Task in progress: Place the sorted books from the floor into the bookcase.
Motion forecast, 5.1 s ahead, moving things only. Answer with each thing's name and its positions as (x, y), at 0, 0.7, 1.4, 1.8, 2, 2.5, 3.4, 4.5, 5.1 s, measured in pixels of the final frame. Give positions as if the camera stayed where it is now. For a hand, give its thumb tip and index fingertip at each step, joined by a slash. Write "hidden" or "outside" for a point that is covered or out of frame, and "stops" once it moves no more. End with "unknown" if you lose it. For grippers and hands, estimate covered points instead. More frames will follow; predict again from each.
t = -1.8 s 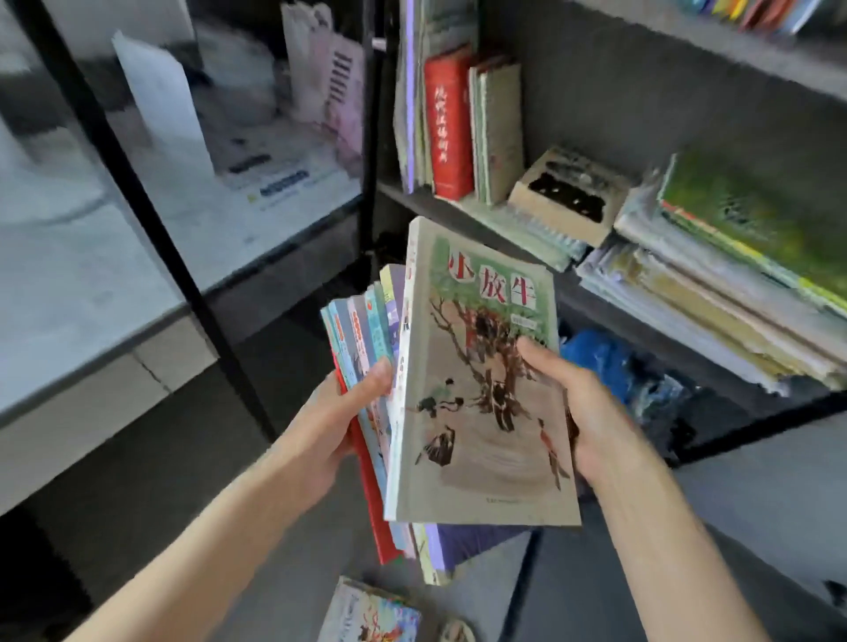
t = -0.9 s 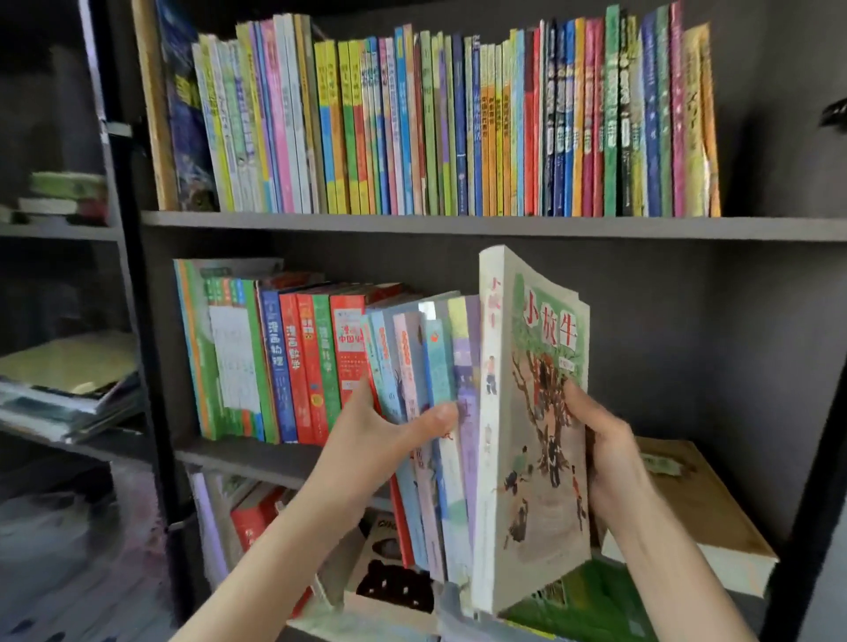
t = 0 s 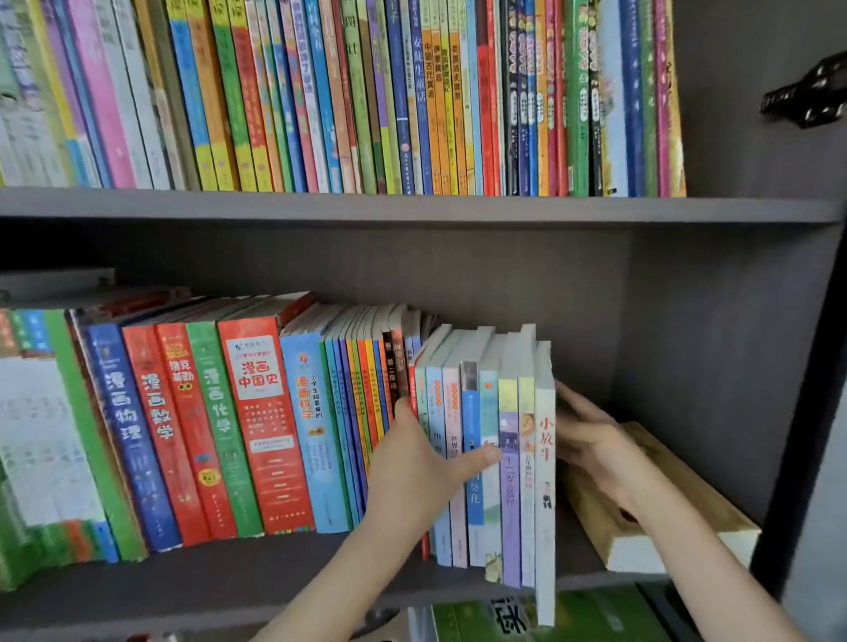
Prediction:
bunch of pastel-spined books with beige tree cover: (487, 463) (503, 455) (501, 439) (499, 438) (497, 434) (482, 415) (481, 415) (489, 408) (489, 408)
left hand: (500, 452)/(435, 402) (488, 470)/(440, 389) (455, 477)/(435, 443) (454, 464)/(443, 448) (453, 455)/(445, 458) (445, 460)/(439, 466) (467, 475)/(446, 491) (432, 487)/(407, 524) outside
right hand: (533, 421)/(536, 379) (512, 511)/(531, 427) (518, 496)/(532, 437) (509, 494)/(533, 441) (507, 488)/(526, 431) (500, 466)/(518, 414) (503, 459)/(524, 434) (544, 532)/(559, 480) outside

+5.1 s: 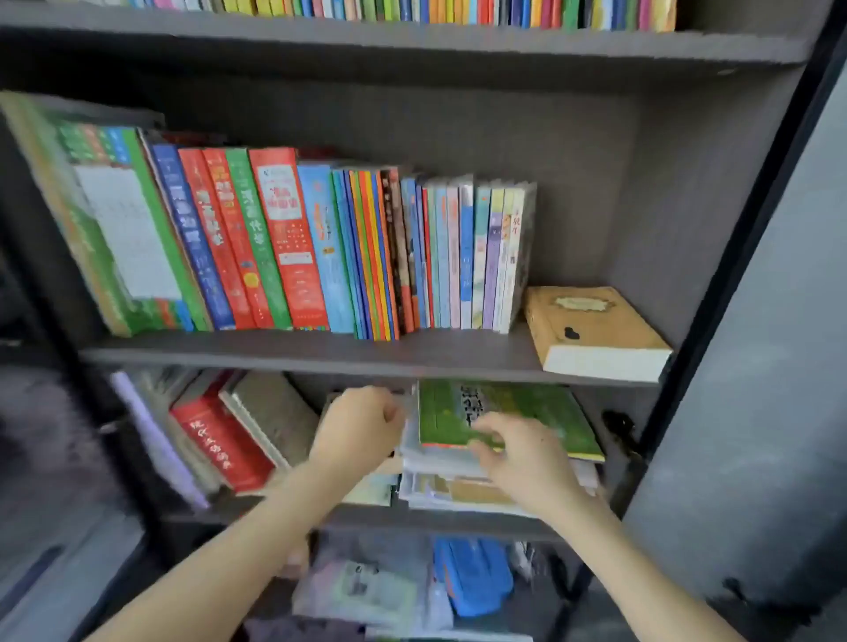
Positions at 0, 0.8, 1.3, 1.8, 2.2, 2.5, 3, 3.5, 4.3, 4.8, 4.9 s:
left hand: (398, 407)/(384, 434) outside outside outside outside outside outside outside outside outside outside
right hand: (471, 435)/(467, 417) outside outside outside outside outside outside outside outside outside outside

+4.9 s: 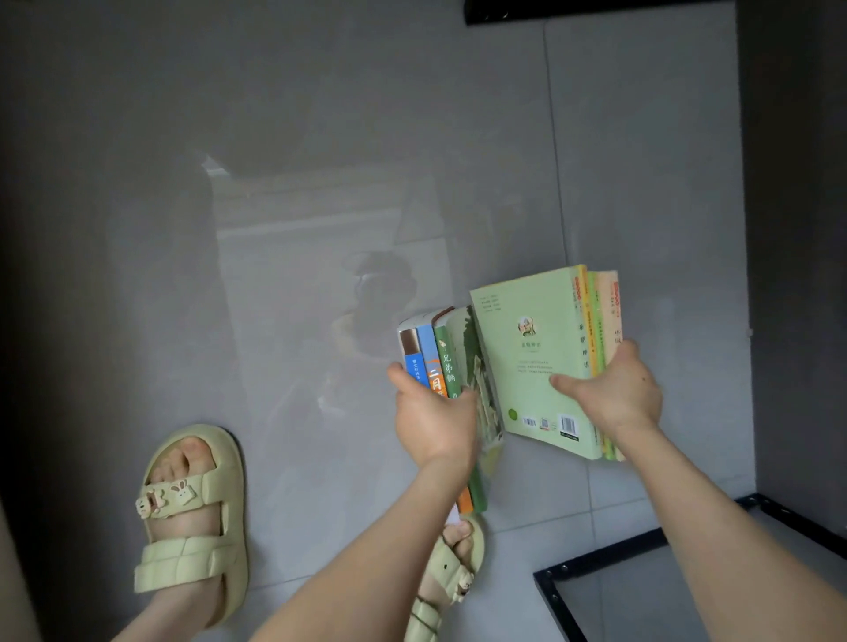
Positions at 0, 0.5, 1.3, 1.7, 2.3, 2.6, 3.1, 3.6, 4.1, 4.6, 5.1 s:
stack of books with colorful mythology cover: (559, 360) outside hidden hidden hidden hidden hidden hidden hidden hidden hidden
blue-spined book with lavender and yellow cover: (420, 377) (229, 610) hidden hidden hidden hidden hidden hidden hidden hidden hidden
orange and blue book: (435, 375) (334, 537) hidden hidden hidden hidden hidden hidden hidden hidden hidden
green-spined book with village street cover: (467, 390) outside hidden hidden hidden hidden hidden hidden hidden hidden hidden
left hand: (458, 390)/(413, 373) (495, 485)/(348, 365) unknown
right hand: (551, 375)/(602, 361) (801, 588)/outside unknown

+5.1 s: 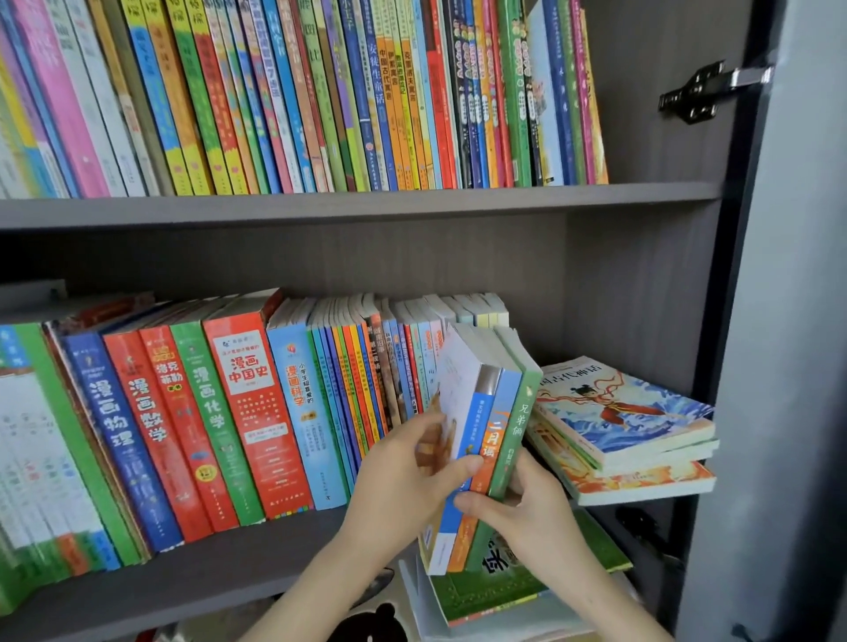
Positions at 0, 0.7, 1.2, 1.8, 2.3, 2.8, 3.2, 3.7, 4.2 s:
blue-spined book with lavender and yellow cover: (463, 450) (403, 444) (398, 454) (450, 438) (528, 422) (577, 369) (536, 356) (537, 347) (529, 345)
orange and blue book: (486, 463) (499, 437) (632, 354) (660, 439) stops
green-spined book with village street cover: (511, 450) (548, 442) (635, 297) (640, 368) stops
left hand: (479, 454)/(464, 409) (422, 434)/(393, 395) (413, 431)/(388, 397) (469, 421)/(438, 376) (446, 325)/(457, 318) (486, 324)/(456, 322) (481, 275)/(459, 323) (465, 277)/(476, 316) (456, 269)/(471, 311)
right hand: (456, 498)/(466, 444) (486, 446)/(531, 430) (639, 390)/(682, 310) (516, 439)/(514, 393) (515, 472)/(516, 466) (535, 447)/(576, 481) (490, 416)/(517, 447) (507, 414)/(511, 431) (484, 413)/(499, 406)

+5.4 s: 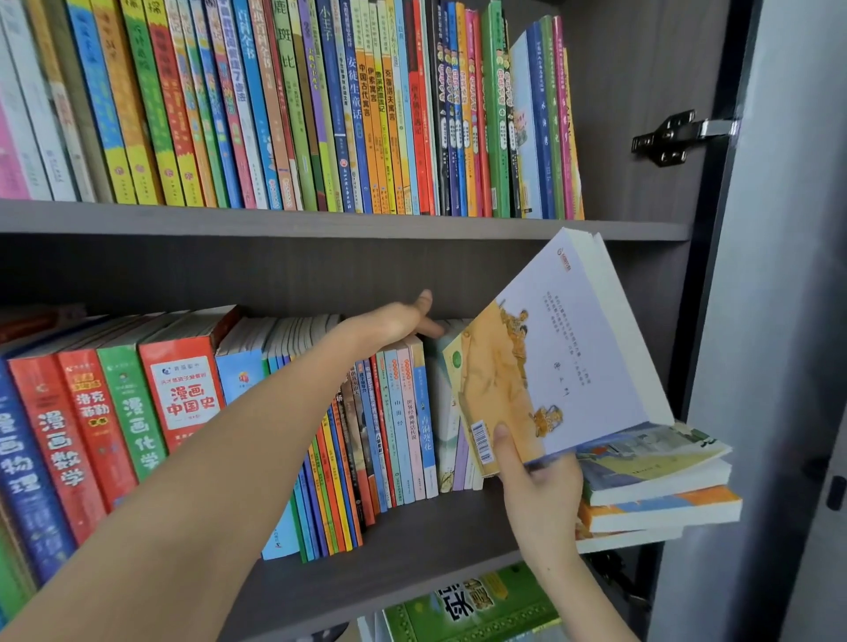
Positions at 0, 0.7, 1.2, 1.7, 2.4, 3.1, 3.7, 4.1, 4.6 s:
blue-spined book with lavender and yellow cover: (549, 364) (485, 404) (438, 433) (486, 388) (435, 397) (440, 417) (437, 425) stops
green-spined book with village street cover: (648, 457) (648, 457) (648, 457) (648, 457) (648, 457) (648, 457) (648, 457) (604, 434) (566, 427)

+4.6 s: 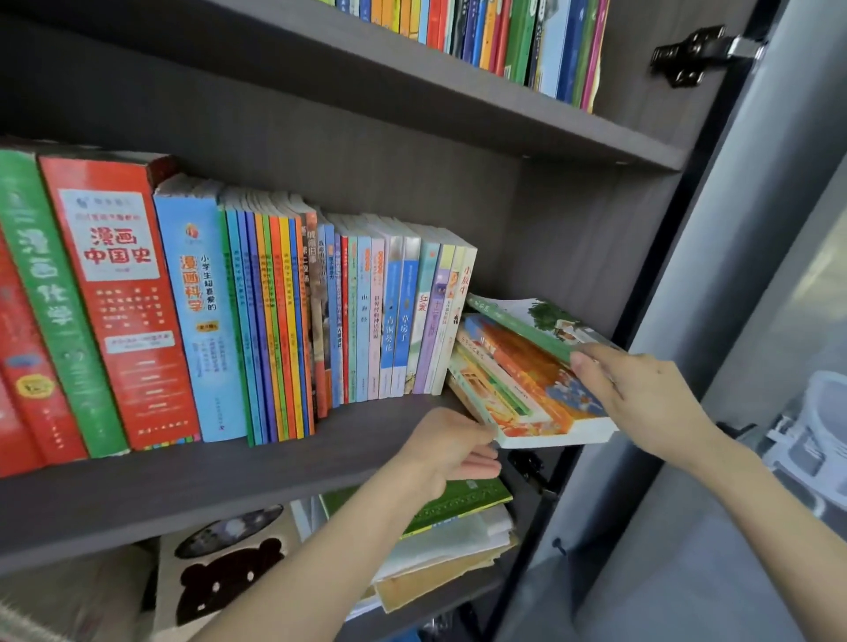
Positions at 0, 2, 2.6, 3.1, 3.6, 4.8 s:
orange and blue book: (536, 377) hidden (583, 252) (531, 275) (436, 262) (432, 307)
green-spined book with village street cover: (549, 328) hidden (653, 368) stops
left hand: (497, 430)/(493, 439) (474, 252)/(463, 269) (433, 252)/(435, 245) (418, 247)/(462, 246) (421, 217)/(438, 157) (457, 275)/(428, 252)

